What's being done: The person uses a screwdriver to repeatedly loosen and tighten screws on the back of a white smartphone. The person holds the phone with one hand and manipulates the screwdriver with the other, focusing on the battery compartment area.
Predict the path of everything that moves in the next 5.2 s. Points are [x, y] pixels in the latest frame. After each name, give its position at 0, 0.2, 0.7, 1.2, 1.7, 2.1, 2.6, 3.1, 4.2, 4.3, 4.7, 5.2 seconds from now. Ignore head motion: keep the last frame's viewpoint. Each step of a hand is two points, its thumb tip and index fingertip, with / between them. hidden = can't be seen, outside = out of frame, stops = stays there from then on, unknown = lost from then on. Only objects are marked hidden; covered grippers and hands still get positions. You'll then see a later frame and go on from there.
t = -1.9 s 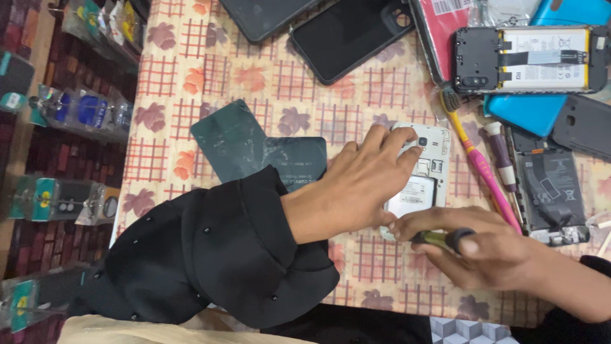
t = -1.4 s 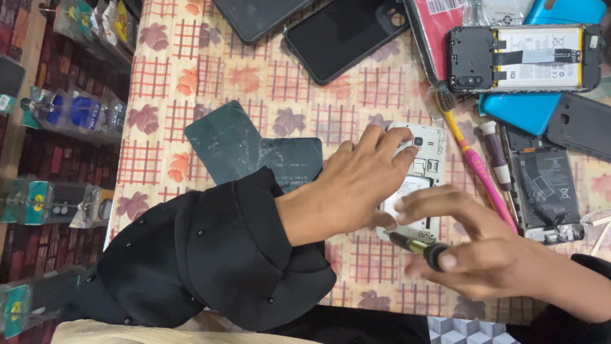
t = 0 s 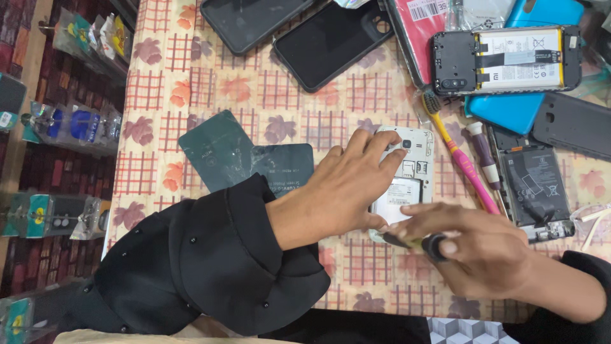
green and black screwdriver: [414, 245] [412, 246] [412, 249] [412, 249] [420, 248] [419, 245] [540, 200] [504, 173] [481, 179] [479, 180] [479, 181] [454, 241]
left hand: [376, 227]/[399, 150] [375, 228]/[399, 149] [377, 229]/[401, 150] [378, 228]/[400, 149] [378, 227]/[399, 149] [377, 224]/[400, 150] [377, 226]/[394, 182] [379, 253]/[366, 251] [341, 172]/[353, 154] [336, 153]/[346, 140] [336, 156]/[339, 148] [384, 242]/[386, 222]
right hand: [410, 254]/[433, 238] [405, 278]/[443, 253] [405, 261]/[435, 248] [399, 262]/[422, 258] [415, 254]/[441, 248] [403, 265]/[445, 254] [489, 201]/outside [475, 179]/[565, 169] [458, 183]/[520, 163] [459, 186]/[516, 165] [465, 188]/[520, 171] [447, 252]/[452, 236]

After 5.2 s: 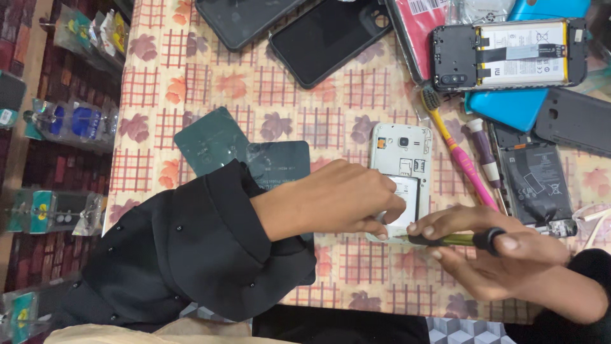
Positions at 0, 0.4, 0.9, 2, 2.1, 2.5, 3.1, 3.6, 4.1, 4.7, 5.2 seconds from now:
green and black screwdriver: [451, 240] [447, 241] [444, 243] [435, 247] [437, 248] [445, 243] [478, 170] [472, 171] [459, 199] [456, 203] [474, 164]
left hand: [381, 240]/[383, 220] [383, 229]/[378, 221] [383, 229]/[378, 222] [377, 226]/[375, 218] [378, 228]/[375, 218] [378, 226]/[376, 218] [381, 247]/[398, 233] [404, 247]/[405, 235] [400, 247]/[403, 233] [379, 250]/[390, 224] [354, 192]/[366, 174]
right hand: [444, 251]/[448, 235] [439, 252]/[444, 237] [436, 256]/[444, 240] [438, 265]/[405, 242] [442, 259]/[409, 253] [465, 260]/[427, 256] [448, 178]/[513, 152] [442, 181]/[514, 157] [419, 201]/[482, 197] [419, 197]/[448, 184] [439, 174]/[500, 145]

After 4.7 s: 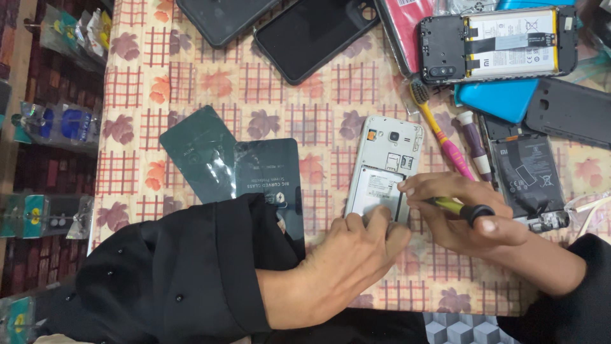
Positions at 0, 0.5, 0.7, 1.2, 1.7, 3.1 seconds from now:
green and black screwdriver: [447, 204] [463, 165] [462, 167] [461, 169] [486, 217] [443, 271]
left hand: [370, 253]/[381, 226] [342, 195]/[354, 177] [317, 166]/[332, 144] [321, 159]/[337, 138] [373, 238]/[384, 225] [361, 232]/[366, 229]
right hand: [411, 198]/[436, 186] [429, 174]/[488, 146] [431, 176]/[490, 148] [433, 177]/[495, 156] [439, 226]/[545, 224] [480, 294]/[431, 260]

